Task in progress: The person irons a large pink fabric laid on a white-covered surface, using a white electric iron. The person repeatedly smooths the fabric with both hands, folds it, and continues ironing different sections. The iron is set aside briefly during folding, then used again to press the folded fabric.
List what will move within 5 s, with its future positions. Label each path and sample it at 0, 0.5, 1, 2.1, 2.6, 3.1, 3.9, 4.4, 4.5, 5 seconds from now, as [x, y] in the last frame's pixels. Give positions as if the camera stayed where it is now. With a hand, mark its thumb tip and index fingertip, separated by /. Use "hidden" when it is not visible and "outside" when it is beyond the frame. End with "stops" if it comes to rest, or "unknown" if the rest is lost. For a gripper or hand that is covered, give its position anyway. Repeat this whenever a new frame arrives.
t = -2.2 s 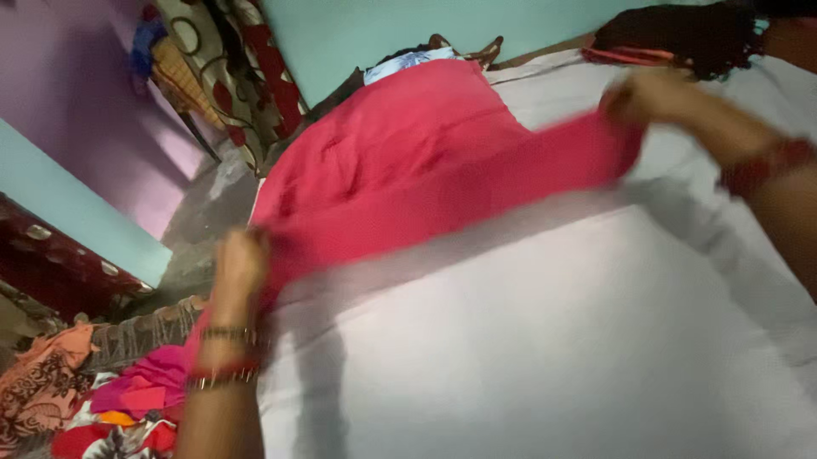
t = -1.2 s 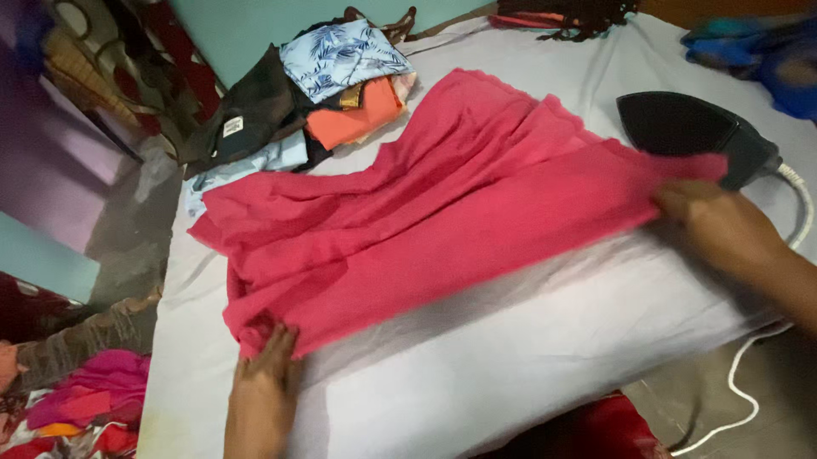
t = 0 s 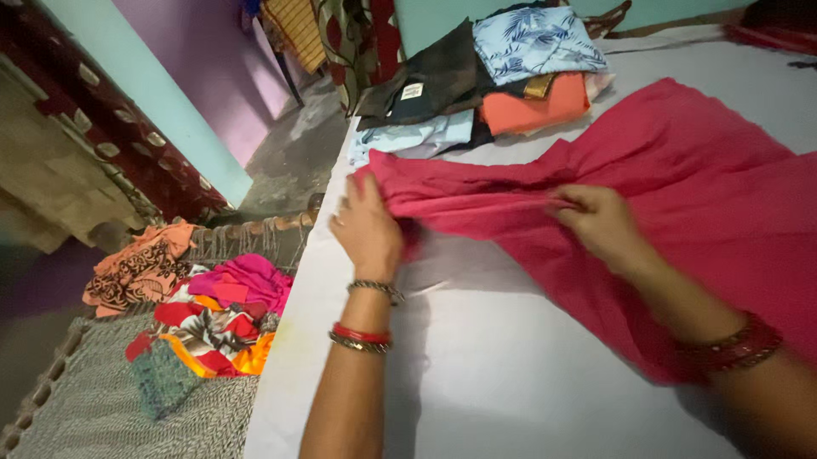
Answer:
large pink fabric: [625, 210] [596, 230] [559, 232] [511, 250] [523, 264] [504, 249] [528, 238] [544, 248] [539, 252] [536, 245]
left hand: [375, 204]/[365, 170] [314, 252]/[328, 267] [373, 283]/[354, 298] [251, 304]/[232, 289] [345, 195]/[341, 173] [313, 171]/[309, 169] [463, 284]/[458, 268] [419, 322]/[413, 310] [399, 304]/[401, 298] [296, 297]/[277, 284]
right hand: [553, 208]/[546, 197] [515, 323]/[499, 303] [516, 333]/[498, 308] [475, 359]/[472, 345] [527, 159]/[528, 141] [523, 116]/[530, 111] [556, 269]/[547, 258] [572, 314]/[563, 299] [567, 293]/[561, 278] [534, 329]/[532, 310]

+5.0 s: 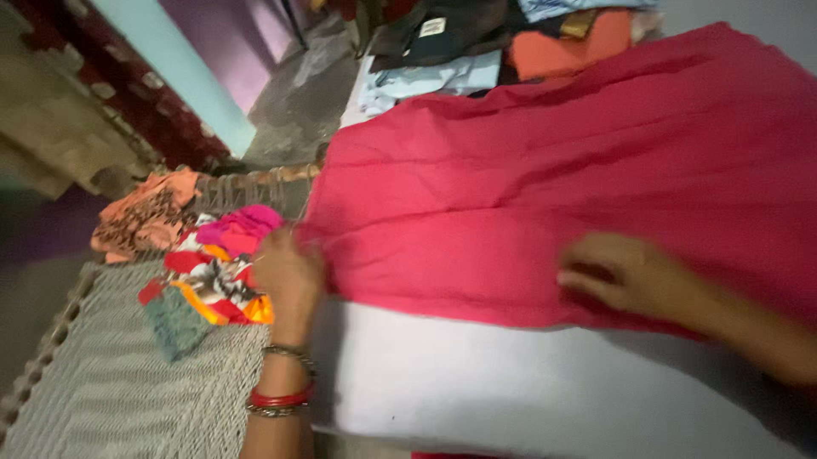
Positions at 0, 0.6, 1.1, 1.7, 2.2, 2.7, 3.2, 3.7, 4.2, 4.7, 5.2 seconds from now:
large pink fabric: [574, 198] [538, 199] [518, 198] [439, 209] [449, 220] [479, 211] [558, 212] [601, 235] [560, 235] [575, 226] [595, 208]
left hand: [313, 249]/[292, 236] [279, 292]/[266, 260] [258, 281]/[248, 258] [271, 293]/[236, 240] [268, 277]/[271, 287] [283, 278]/[274, 264] [285, 267]/[253, 240] [566, 271]/[559, 233] [548, 175]/[555, 147] [516, 112]/[517, 106] [513, 81]/[504, 74]
right hand: [567, 285]/[566, 265] [549, 335]/[533, 306] [431, 276]/[429, 268] [291, 270]/[294, 256] [262, 248]/[269, 237] [298, 324]/[295, 282] [493, 272]/[499, 225] [690, 249]/[700, 210] outside [764, 106]/[804, 102] [807, 60]/outside

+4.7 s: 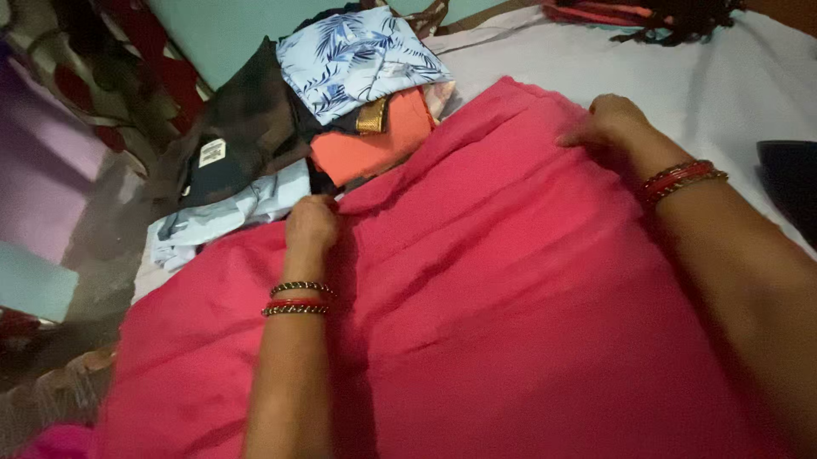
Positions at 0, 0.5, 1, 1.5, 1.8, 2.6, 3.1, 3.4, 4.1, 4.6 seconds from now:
large pink fabric: [440, 312] [446, 297] [469, 324] [429, 338] [408, 351] [453, 356] [441, 325] [442, 331] [460, 363] [430, 356]
left hand: [334, 211]/[336, 202] [306, 191]/[295, 185] [422, 310]/[426, 270] [481, 406]/[468, 353] [515, 429]/[501, 367] [516, 454]/[523, 415] outside/[540, 408] [536, 458]/[537, 402] [499, 447]/[454, 363] [336, 448]/[299, 391]
right hand: [562, 143]/[592, 130] [576, 99]/[592, 86] [499, 298]/[486, 256] [615, 297]/[632, 242] [595, 384]/[592, 316] [526, 312]/[506, 286] [487, 278]/[491, 270] [490, 327]/[493, 307] [522, 394]/[511, 323] [602, 303]/[613, 248]

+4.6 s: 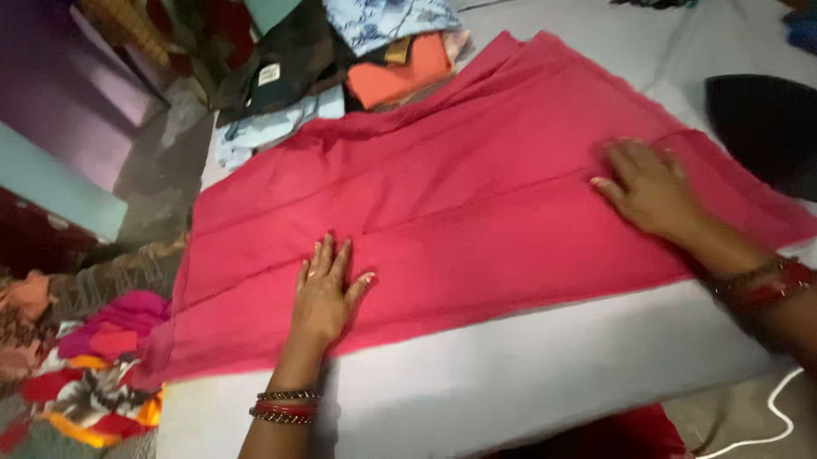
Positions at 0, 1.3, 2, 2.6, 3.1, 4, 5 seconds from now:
large pink fabric: [453, 217] [452, 203] [456, 200] [464, 206] [452, 191] [432, 142] [452, 217]
left hand: [377, 276]/[348, 239] [371, 306]/[371, 297] [376, 336]/[384, 309] [402, 321]/[395, 304] [404, 311]/[400, 296] [329, 174]/[327, 167] [367, 335]/[364, 320]
right hand: [592, 182]/[606, 142] [458, 309]/[459, 279] [468, 315]/[459, 301] [643, 238]/[636, 216] [676, 150]/[671, 128] [666, 28]/outside [802, 266]/[788, 239]

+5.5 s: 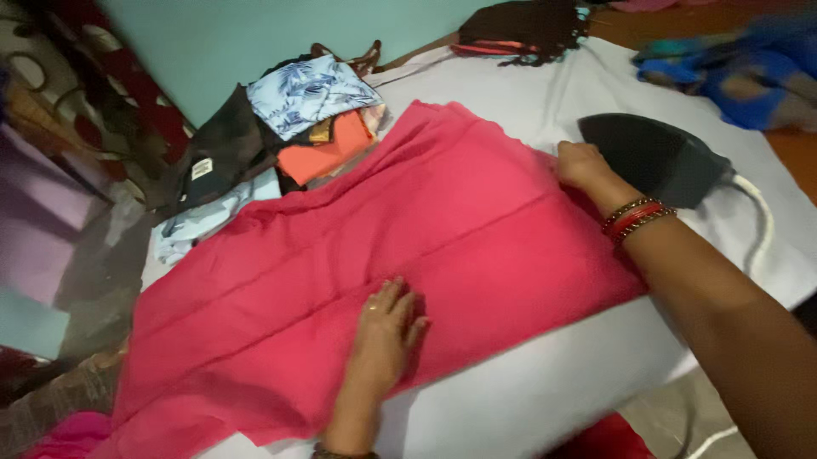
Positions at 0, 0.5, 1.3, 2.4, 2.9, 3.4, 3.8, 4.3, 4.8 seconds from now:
large pink fabric: [377, 274] [394, 272] [389, 262] [389, 255] [408, 269] [399, 264] [381, 271] [390, 274] [409, 279]
left hand: [422, 318]/[414, 294] [432, 308]/[423, 282] [150, 458]/outside [167, 417]/[143, 397] [332, 347]/[313, 321] [419, 360]/[399, 311] [474, 300]/[452, 260] [473, 293]/[451, 256] [338, 287]/[312, 265]
right hand: [550, 168]/[560, 152] [560, 142]/[558, 135] [359, 425]/[346, 389] [332, 399]/[317, 377] [433, 286]/[433, 246] [446, 318]/[432, 274] [520, 257]/[517, 218] [552, 229]/[562, 191] [530, 244]/[525, 207]

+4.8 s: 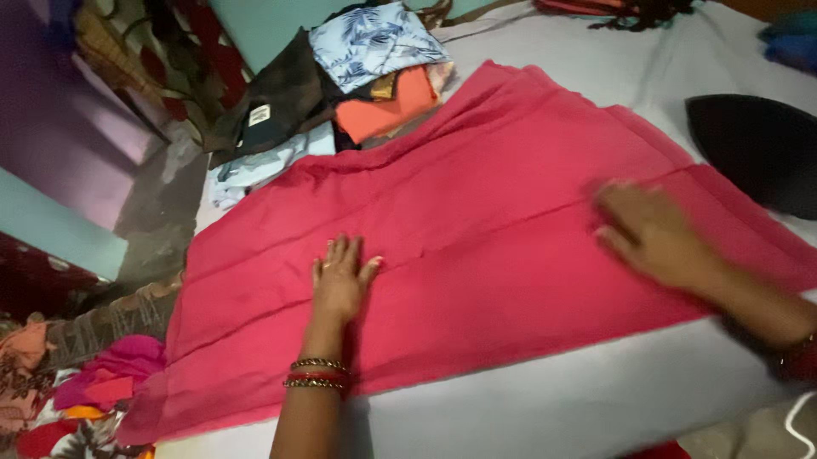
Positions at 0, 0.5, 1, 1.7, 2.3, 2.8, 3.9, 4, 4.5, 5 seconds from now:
large pink fabric: [453, 255] [466, 255] [453, 253] [432, 239] [422, 230] [422, 230] [422, 230] [422, 230] [383, 236] [368, 242]
white and dark grey electric iron: [760, 150] [760, 150] [760, 150] [760, 150] [760, 150] [749, 161] [422, 330] [397, 335] [280, 363] [219, 386]
left hand: [383, 256]/[358, 231] [354, 253]/[333, 234] [332, 239]/[316, 228] [634, 284]/[612, 232] [677, 287]/[659, 240] [661, 275]/[636, 235] [301, 357]/[281, 333] [279, 358]/[268, 337] [172, 402]/[89, 433] [142, 420]/[91, 435]
right hand: [601, 235]/[600, 193] [440, 272]/[421, 243] [548, 171]/[554, 145] [618, 215]/[625, 172] outside [772, 149]/[786, 154] [408, 318]/[412, 285] [384, 325]/[397, 297] [257, 361]/[262, 331] [186, 392]/[189, 362]

